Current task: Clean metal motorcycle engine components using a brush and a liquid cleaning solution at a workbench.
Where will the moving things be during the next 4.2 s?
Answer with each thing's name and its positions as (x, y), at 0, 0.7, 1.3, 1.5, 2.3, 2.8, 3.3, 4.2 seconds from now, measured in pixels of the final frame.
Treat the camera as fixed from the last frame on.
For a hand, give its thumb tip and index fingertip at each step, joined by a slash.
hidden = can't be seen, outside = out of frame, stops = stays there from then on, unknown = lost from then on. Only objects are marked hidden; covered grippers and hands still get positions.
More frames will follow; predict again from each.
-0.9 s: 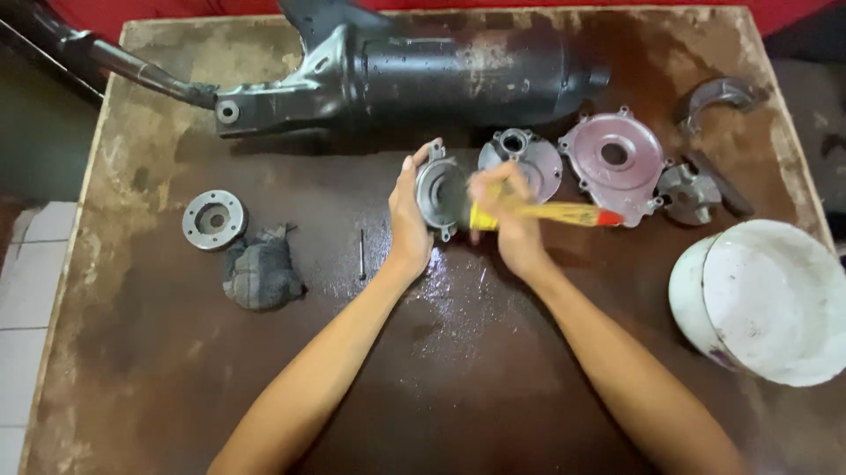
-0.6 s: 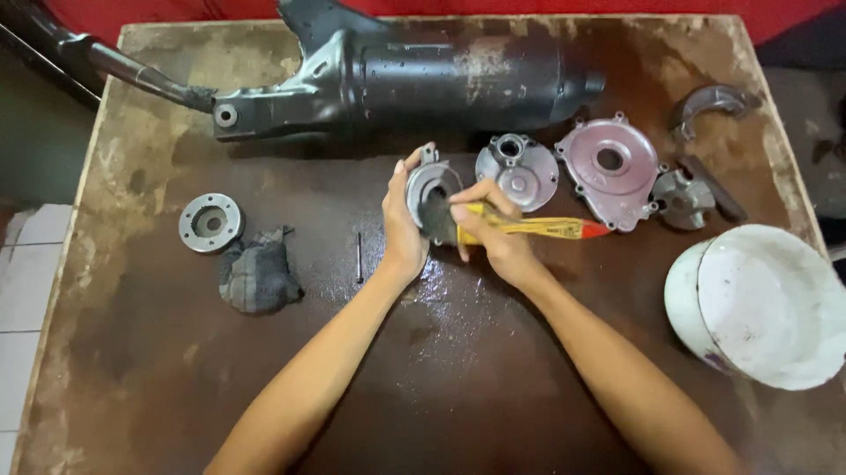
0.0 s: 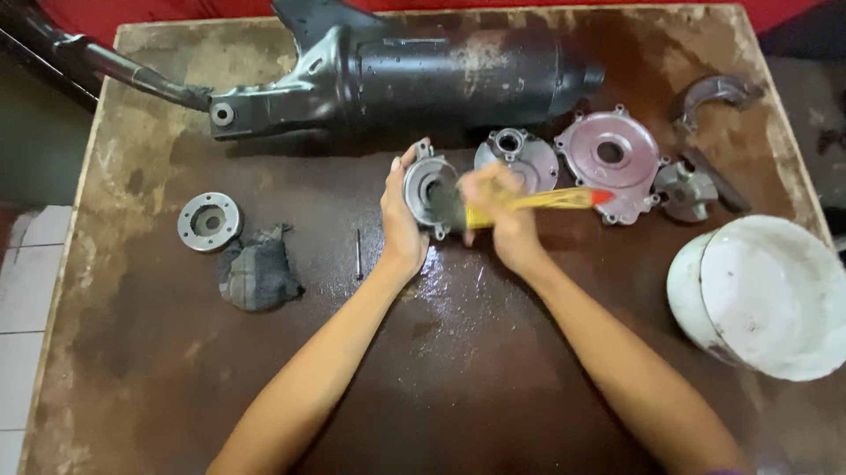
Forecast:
yellow paintbrush with red tip: (518, 205) (516, 214) (507, 211) (510, 215) (506, 216) (512, 216) (512, 220) (529, 200)

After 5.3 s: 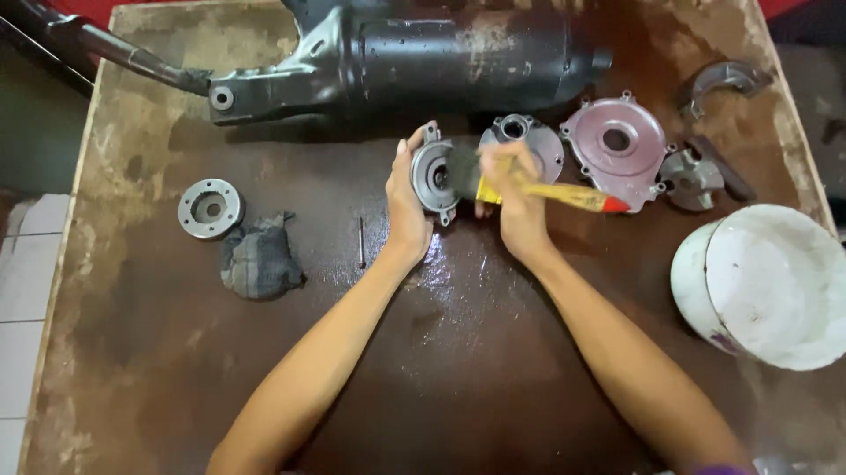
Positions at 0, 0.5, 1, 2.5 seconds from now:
left hand: (398, 146)/(433, 130) (413, 147)/(444, 132) (417, 149)/(447, 134) (400, 147)/(407, 121)

